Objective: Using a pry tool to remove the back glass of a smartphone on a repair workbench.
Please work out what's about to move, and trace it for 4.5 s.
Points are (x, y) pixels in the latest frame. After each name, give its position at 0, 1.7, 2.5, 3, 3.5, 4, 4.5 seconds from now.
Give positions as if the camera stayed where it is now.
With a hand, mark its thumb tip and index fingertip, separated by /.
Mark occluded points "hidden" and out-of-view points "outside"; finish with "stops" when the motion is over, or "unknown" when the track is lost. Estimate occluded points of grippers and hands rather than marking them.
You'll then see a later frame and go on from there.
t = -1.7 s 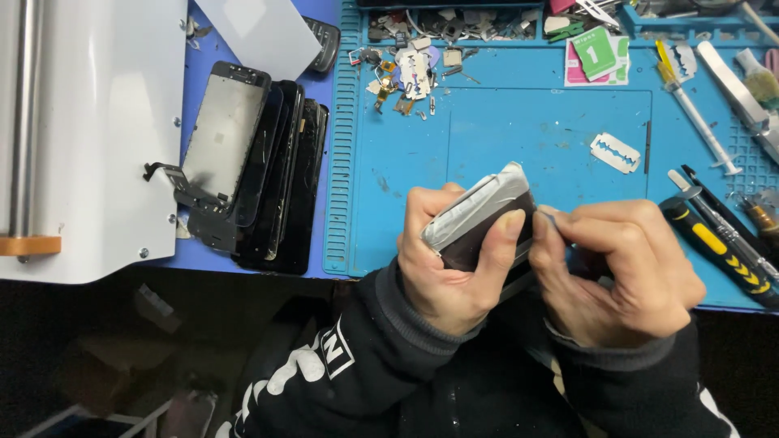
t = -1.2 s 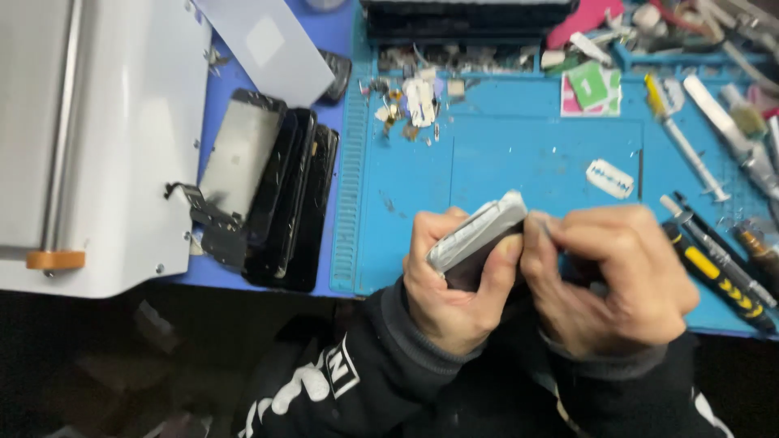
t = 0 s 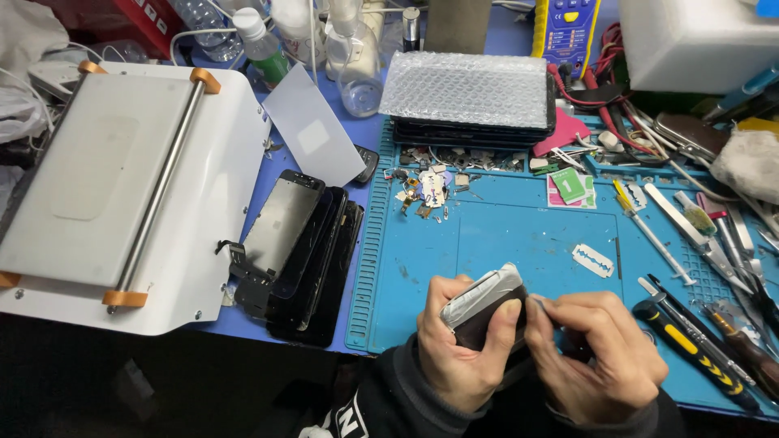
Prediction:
black smartphone wrapped in grey tape: (489, 316) (521, 306) (526, 307) (515, 300) (494, 316) (487, 316) (482, 309)
small blue pry pick: (536, 299) hidden hidden hidden hidden (568, 323) (546, 317)
left hand: (515, 305)/(480, 296) (535, 278)/(513, 270) (543, 288)/(523, 276) (529, 268)/(505, 262) (491, 277)/(479, 262) (485, 281)/(477, 274) (500, 292)/(471, 282)

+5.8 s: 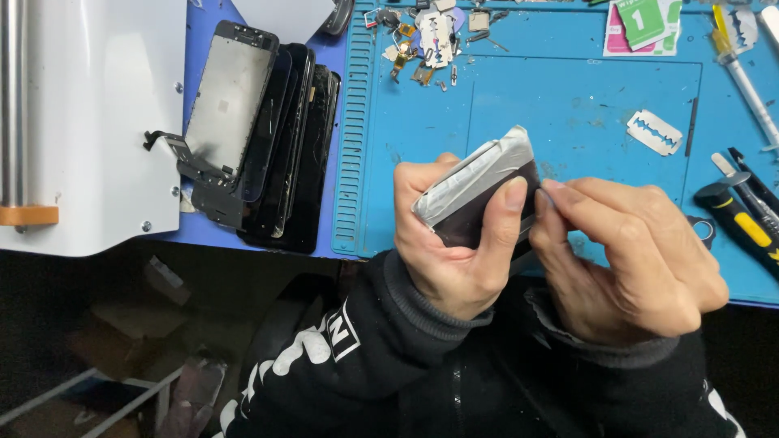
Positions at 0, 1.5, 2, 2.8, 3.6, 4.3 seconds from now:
small blue pry pick: (543, 190) (550, 197) (548, 201) (549, 200) (548, 194) (546, 205)
right hand: (546, 191)/(567, 186) (555, 201)/(581, 199) (554, 199)/(573, 195) (561, 196)/(578, 191) (559, 190)/(578, 192) (553, 196)/(566, 204)

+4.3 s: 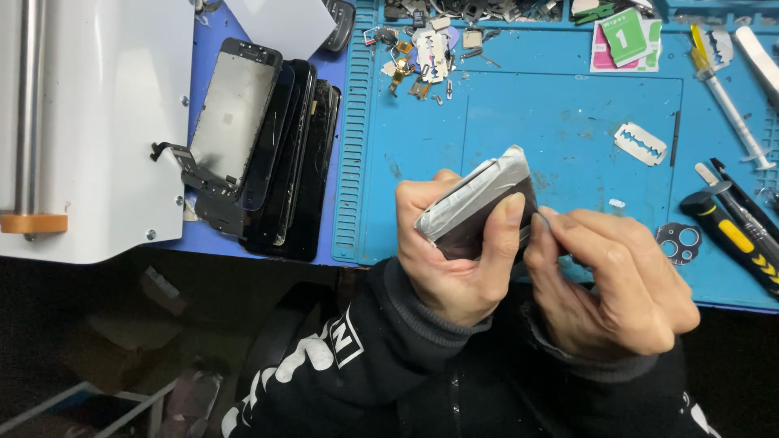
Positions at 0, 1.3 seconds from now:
small blue pry pick: (539, 215) (537, 197)
right hand: (546, 206)/(559, 215) (542, 191)/(562, 200)

